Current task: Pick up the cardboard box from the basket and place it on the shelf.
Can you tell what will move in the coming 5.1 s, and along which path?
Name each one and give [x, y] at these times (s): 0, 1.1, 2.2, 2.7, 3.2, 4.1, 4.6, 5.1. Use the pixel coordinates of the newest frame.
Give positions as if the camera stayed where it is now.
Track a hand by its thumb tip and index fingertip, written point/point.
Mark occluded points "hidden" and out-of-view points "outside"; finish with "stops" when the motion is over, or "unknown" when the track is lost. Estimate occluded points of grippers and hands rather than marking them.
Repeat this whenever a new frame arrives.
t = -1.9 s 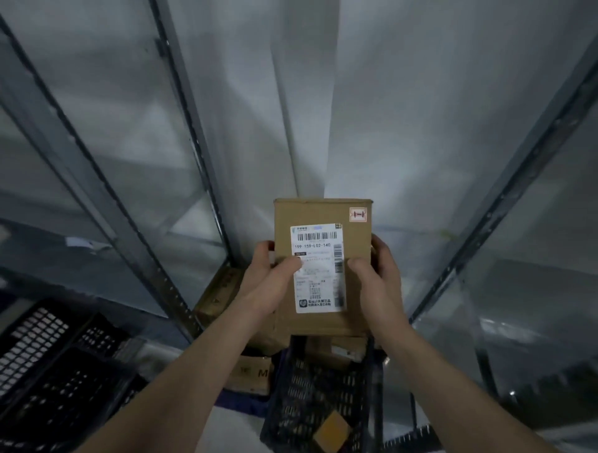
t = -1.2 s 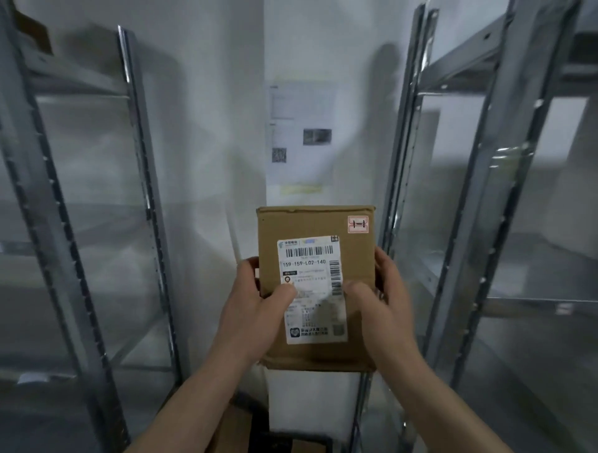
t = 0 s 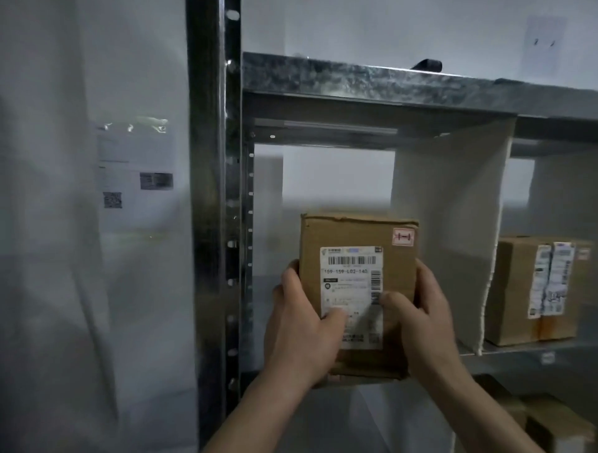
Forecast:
tall brown cardboard box with shipping label: [359, 297] [253, 274] [305, 257] stops
left hand: [342, 308]/[312, 263] [260, 279]/[213, 256] [210, 400]/[201, 318] outside outside outside/[54, 452] outside outside
right hand: [380, 300]/[389, 258] [283, 292]/[302, 239] [190, 375]/[252, 290] outside/[68, 381] [42, 428]/[103, 374] [97, 450]/[132, 427] outside outside

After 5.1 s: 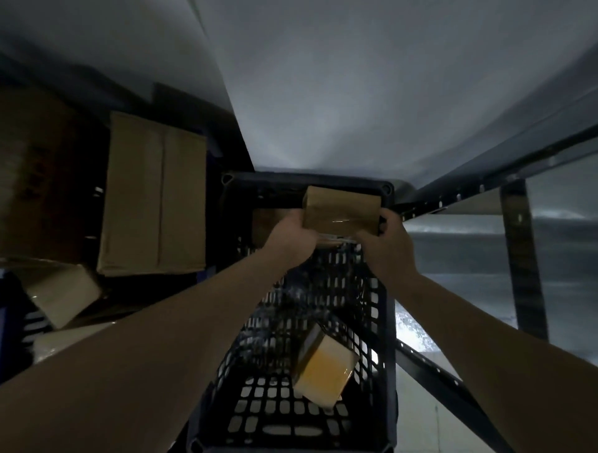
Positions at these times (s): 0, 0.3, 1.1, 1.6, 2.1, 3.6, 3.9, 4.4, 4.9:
small brown cardboard box with scribbled label: [341, 215] [323, 234] [308, 231] [302, 228] [295, 224] hidden hidden hidden hidden
left hand: [314, 233]/[313, 218] [288, 223]/[276, 198] [286, 239]/[258, 215] [284, 249]/[275, 230] [269, 226]/[250, 224] unknown
right hand: [355, 233]/[373, 211] [355, 224]/[357, 210] [336, 242]/[343, 218] [318, 257]/[310, 219] [312, 232]/[319, 224] unknown

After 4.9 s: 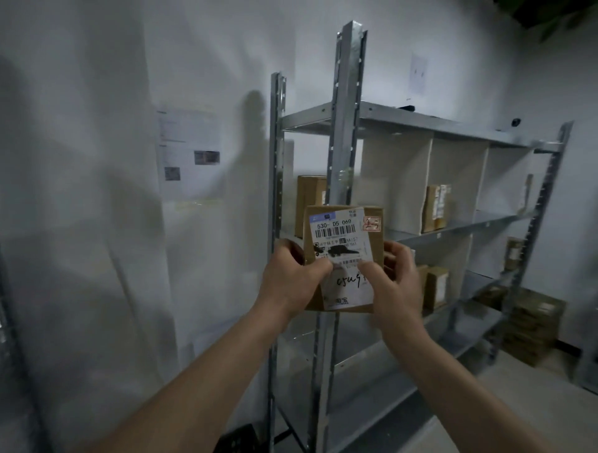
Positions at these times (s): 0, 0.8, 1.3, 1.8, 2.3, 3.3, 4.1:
small brown cardboard box with scribbled label: [344, 259] [535, 247] [568, 245] [541, 248] [538, 252] [512, 257] [476, 269]
left hand: [329, 258]/[314, 253] [525, 247]/[509, 240] [572, 244]/[542, 237] [534, 248]/[517, 244] [535, 252]/[518, 251] [509, 260]/[496, 254] [477, 275]/[469, 269]
right hand: [358, 259]/[373, 242] [551, 247]/[568, 233] [581, 246]/[595, 235] [553, 249]/[562, 242] [546, 256]/[551, 248] [519, 261]/[518, 253] [485, 276]/[472, 267]

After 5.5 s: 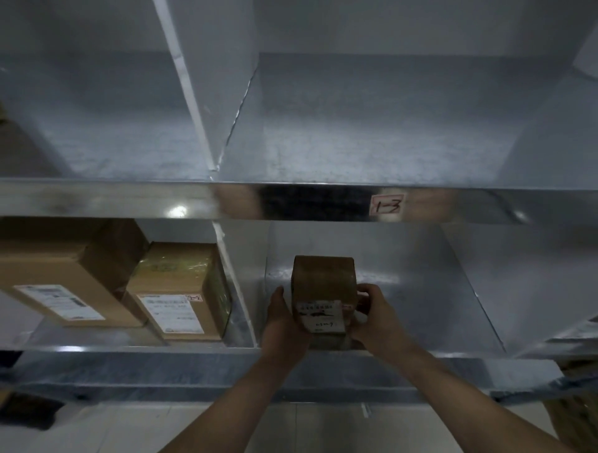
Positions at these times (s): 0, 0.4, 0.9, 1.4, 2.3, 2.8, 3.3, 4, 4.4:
left hand: [310, 313]/[290, 290] [316, 378]/[289, 329] outside/[210, 383] outside outside outside outside outside outside
right hand: [336, 328]/[351, 293] [362, 360]/[370, 329] [320, 412]/[314, 367] outside outside outside outside outside outside

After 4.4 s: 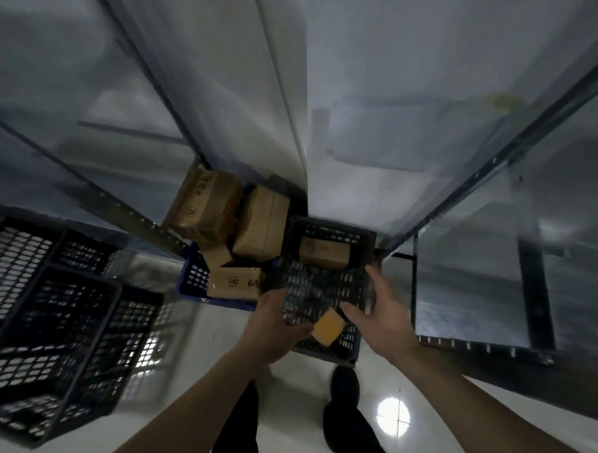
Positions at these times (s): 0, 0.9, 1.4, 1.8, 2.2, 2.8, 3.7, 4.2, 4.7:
yellow cardboard box with shipping label: [328, 327] [327, 324] [313, 302] [305, 296] [308, 299] [321, 301] [320, 307] [315, 308] [314, 300]
left hand: [311, 323]/[289, 289] [315, 327]/[317, 319] [306, 320]/[314, 311] [296, 313]/[300, 309] [291, 313]/[295, 302] [303, 309]/[308, 303] [303, 305]/[302, 290] [303, 311]/[307, 306] [308, 298]/[304, 292]
right hand: [344, 302]/[367, 264] [330, 323]/[342, 315] [326, 309]/[326, 310] [319, 309]/[320, 310] [309, 312]/[310, 305] [322, 311]/[338, 296] [325, 319]/[334, 310] [319, 311]/[326, 302] [315, 300]/[322, 294]

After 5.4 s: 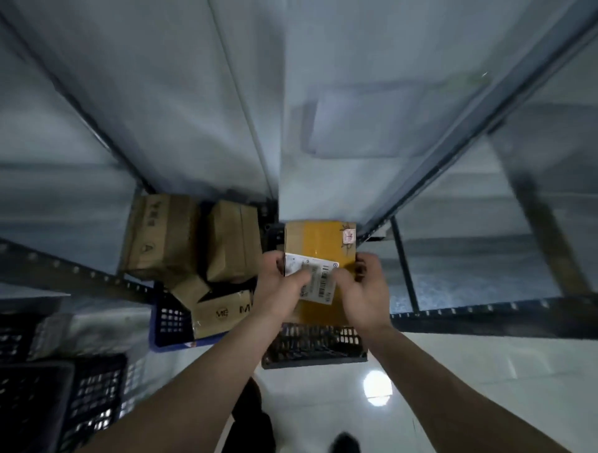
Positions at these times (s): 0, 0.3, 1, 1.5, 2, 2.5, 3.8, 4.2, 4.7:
yellow cardboard box with shipping label: [320, 273] [393, 294] hidden hidden hidden hidden hidden hidden hidden
left hand: [307, 271]/[294, 258] [380, 290]/[343, 257] unknown
right hand: [334, 268]/[346, 256] [426, 281]/[446, 258] unknown

